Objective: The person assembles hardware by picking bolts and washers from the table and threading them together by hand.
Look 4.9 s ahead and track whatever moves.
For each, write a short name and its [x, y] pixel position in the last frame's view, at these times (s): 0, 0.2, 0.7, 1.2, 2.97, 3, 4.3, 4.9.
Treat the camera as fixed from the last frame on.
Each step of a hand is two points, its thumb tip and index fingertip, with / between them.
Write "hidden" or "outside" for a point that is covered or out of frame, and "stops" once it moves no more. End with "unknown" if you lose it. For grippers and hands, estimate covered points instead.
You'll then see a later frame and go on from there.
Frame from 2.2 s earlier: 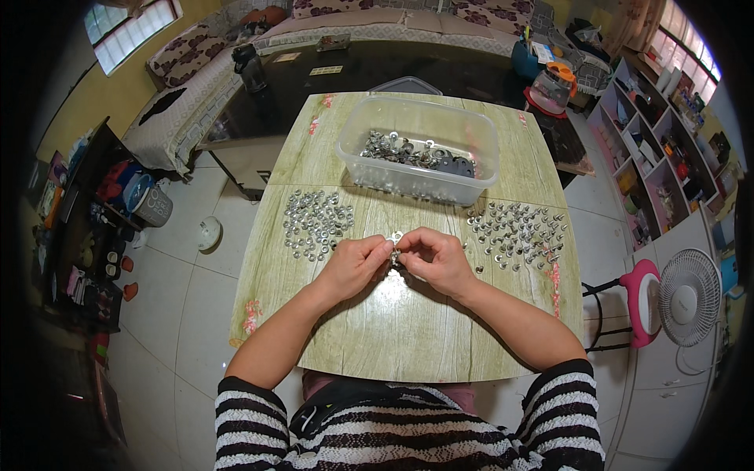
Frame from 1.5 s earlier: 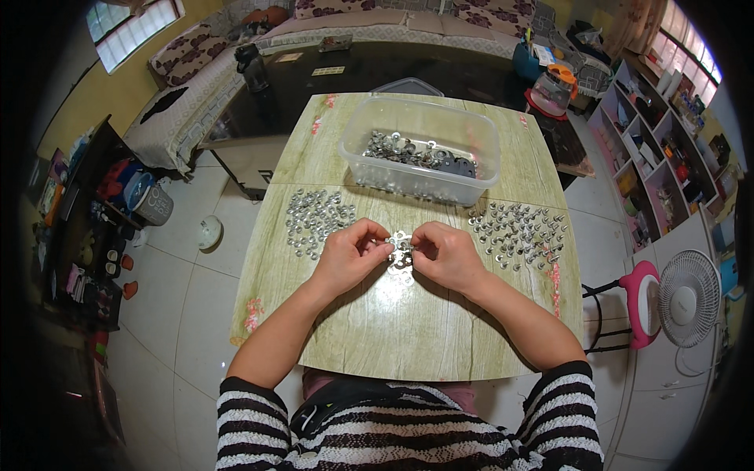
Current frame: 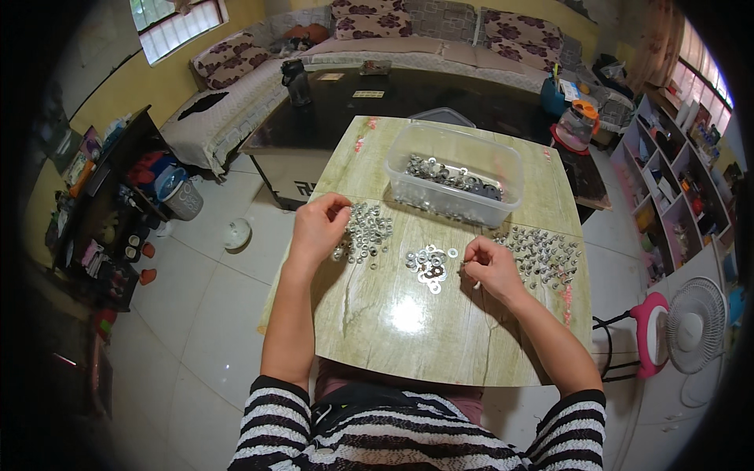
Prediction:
small silver bolt: [464, 264] [469, 264] [492, 246] [552, 246] hidden hidden hidden hidden
small silver washer: [350, 208] [316, 205] [317, 216] [323, 217] hidden hidden hidden hidden
silver bolt with washers: hidden hidden hidden hidden [434, 167] [432, 168] [428, 171] [432, 244]
left hand: [345, 211]/[345, 205] [314, 208]/[314, 203] [317, 215]/[316, 211] [317, 220]/[316, 215] [419, 261]/[419, 257] [418, 261]/[418, 257] [420, 261]/[421, 258] [425, 248]/[428, 231]
right hand: [465, 268]/[467, 263] [469, 268]/[471, 263] [501, 250]/[495, 245] [550, 250]/[552, 244] [444, 171]/[439, 161] [440, 173]/[436, 163] [431, 174]/[434, 168] [437, 237]/[443, 227]

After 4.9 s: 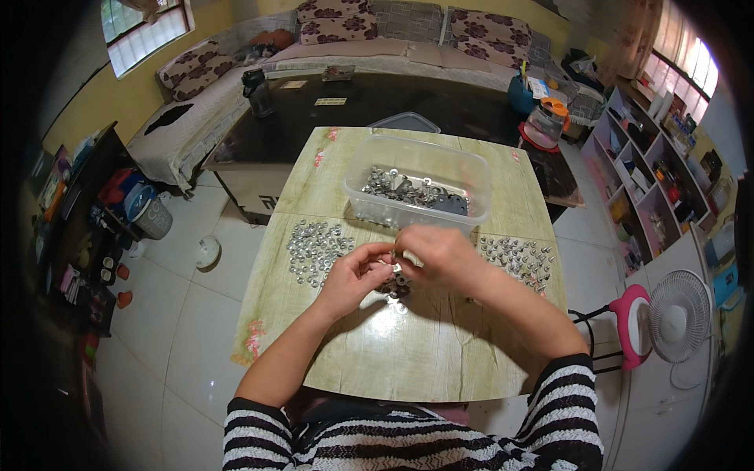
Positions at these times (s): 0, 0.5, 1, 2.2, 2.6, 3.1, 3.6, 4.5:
silver bolt with washers: [395, 264] [395, 275] [391, 274] [393, 279] stops
left hand: [389, 268]/[391, 249] [380, 269]/[394, 266] [383, 272]/[390, 258] [388, 270]/[395, 272] [389, 272]/[390, 283] stops
right hand: [399, 257]/[405, 247] [396, 282]/[395, 266] [400, 276]/[401, 269] [401, 279]/[404, 273] stops

